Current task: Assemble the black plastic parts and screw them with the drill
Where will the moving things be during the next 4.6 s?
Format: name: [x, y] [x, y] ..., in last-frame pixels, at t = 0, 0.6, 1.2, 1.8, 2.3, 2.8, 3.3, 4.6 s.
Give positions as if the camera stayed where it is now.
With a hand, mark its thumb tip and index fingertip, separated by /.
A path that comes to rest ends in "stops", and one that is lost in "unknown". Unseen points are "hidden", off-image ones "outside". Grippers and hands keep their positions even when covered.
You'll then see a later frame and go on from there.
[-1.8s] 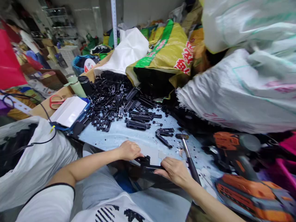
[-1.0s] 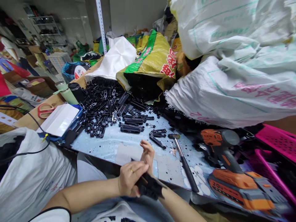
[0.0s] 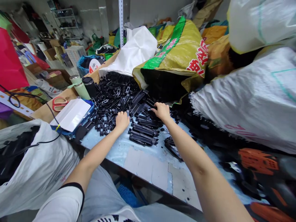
flat black plastic bar: [154, 108] [152, 157] [150, 162] [153, 157] [151, 157] [149, 164] [149, 167] [142, 164]
short black plastic link: hidden [129, 140] [137, 152] [143, 157] [148, 156] [139, 164] hidden hidden
left hand: [128, 117]/[126, 116] [133, 142]/[132, 140] [138, 152]/[140, 148] [144, 159]/[146, 150] [145, 156]/[149, 147] [138, 157]/[136, 148] [142, 164]/[150, 161] [157, 188]/[155, 166]
right hand: [151, 109]/[154, 107] [152, 161]/[155, 159] [150, 161]/[151, 151] [148, 160]/[146, 146] [148, 158]/[148, 144] [149, 149]/[148, 139] [186, 128]/[185, 125] [167, 187]/[172, 184]

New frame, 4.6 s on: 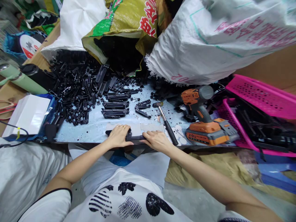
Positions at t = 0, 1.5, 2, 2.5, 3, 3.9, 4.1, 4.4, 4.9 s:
flat black plastic bar: [118, 133] [125, 130] [125, 132] [124, 131] [124, 132] [133, 152] [136, 191] [130, 150] [117, 120]
forked black plastic arm: [141, 138] [143, 136] [143, 136] [143, 136] [143, 136] [142, 157] hidden hidden hidden
left hand: [134, 144]/[130, 130] [112, 116]/[114, 117] [110, 128]/[112, 129] [113, 128]/[113, 128] [114, 132]/[117, 128] [129, 147]/[124, 145] [115, 182]/[129, 174] [126, 157]/[129, 135] [121, 125]/[123, 118]
right hand: [141, 140]/[145, 137] [142, 94]/[140, 94] [139, 114]/[137, 113] [134, 125]/[134, 124] [137, 128]/[136, 126] [146, 159]/[149, 151] [141, 182]/[132, 169] [122, 126]/[121, 119] [119, 84]/[118, 82]

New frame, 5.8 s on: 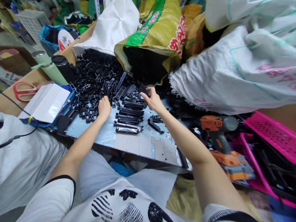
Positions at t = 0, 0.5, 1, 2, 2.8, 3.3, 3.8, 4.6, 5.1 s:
flat black plastic bar: [145, 91] [147, 143] [146, 143] [144, 144] [147, 144] [145, 139] [141, 140] [136, 141] [131, 141]
short black plastic link: hidden hidden hidden [135, 140] [137, 141] [141, 138] hidden hidden hidden
left hand: [107, 101]/[108, 99] [108, 101]/[107, 101] [113, 109]/[112, 106] [136, 143]/[138, 136] [142, 143]/[144, 133] [140, 142]/[144, 132] unknown
right hand: [142, 95]/[144, 91] [146, 147]/[146, 138] [145, 146]/[145, 137] [142, 142]/[139, 131] [148, 139]/[145, 127] [143, 145]/[142, 129] [148, 129]/[147, 122] [153, 152]/[153, 148] [150, 153]/[153, 150]

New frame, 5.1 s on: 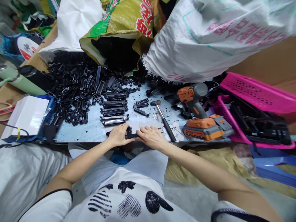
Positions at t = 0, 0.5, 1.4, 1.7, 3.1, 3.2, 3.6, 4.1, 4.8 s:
flat black plastic bar: [118, 132] [119, 132] [124, 130] [124, 130] [124, 131] [124, 132] [124, 131] [127, 131] [132, 150]
forked black plastic arm: [138, 136] [137, 133] [145, 133] [145, 133] [145, 133] [145, 133] [144, 132] [146, 133] [142, 154]
left hand: [134, 141]/[130, 129] [134, 139]/[130, 130] [133, 86]/[134, 85] [109, 121]/[108, 119] [112, 133]/[113, 128] [113, 133]/[113, 128] [113, 134]/[114, 127] [121, 139]/[124, 131] [126, 142]/[122, 145]
right hand: [136, 138]/[139, 135] [137, 135]/[140, 132] [143, 88]/[139, 87] [136, 91]/[135, 89] [131, 114]/[133, 114] [133, 124]/[135, 124] [134, 130]/[133, 130] [135, 136]/[132, 131] [141, 155]/[146, 148]

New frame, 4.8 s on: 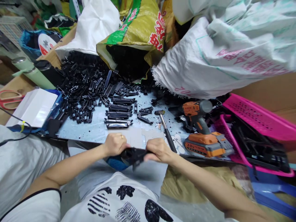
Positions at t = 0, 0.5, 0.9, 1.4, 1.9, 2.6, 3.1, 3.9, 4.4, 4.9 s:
orange cordless drill: [202, 126] [202, 126] [201, 127] [198, 126] [169, 108] [128, 83] [125, 91] [118, 108] [113, 115] [148, 92]
flat black plastic bar: [134, 155] [139, 161] hidden hidden hidden hidden hidden hidden hidden hidden
left hand: [130, 146]/[124, 148] [128, 166]/[134, 144] [131, 124]/[123, 113] [136, 110]/[128, 101] [139, 113]/[130, 102] [139, 113]/[132, 103] [138, 115]/[130, 106] [133, 127]/[127, 116] [133, 127]/[128, 115] [124, 138]/[122, 123]
right hand: [144, 161]/[149, 155] [137, 137]/[138, 126] [188, 116]/[198, 115] [182, 116]/[187, 116] unknown

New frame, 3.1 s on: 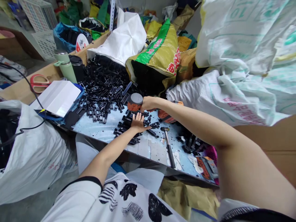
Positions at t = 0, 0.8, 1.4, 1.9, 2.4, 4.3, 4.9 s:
orange cordless drill: [150, 106] [143, 121] [138, 126] [171, 114] [172, 110] [168, 140] [210, 152]
flat black plastic bar: [130, 142] [130, 142] [130, 142] [130, 142] [130, 142] [130, 142] [124, 139]
left hand: [151, 128]/[144, 117] [146, 138]/[140, 126] [146, 138]/[142, 125] [135, 145]/[135, 131] [135, 144]/[135, 131] [134, 144]/[134, 131] [138, 143]/[136, 139]
right hand: [143, 112]/[145, 112] [137, 127]/[137, 125] [131, 134]/[130, 131] [155, 115]/[159, 113] [160, 113]/[164, 113] [157, 144]/[156, 141] [192, 141]/[193, 139]

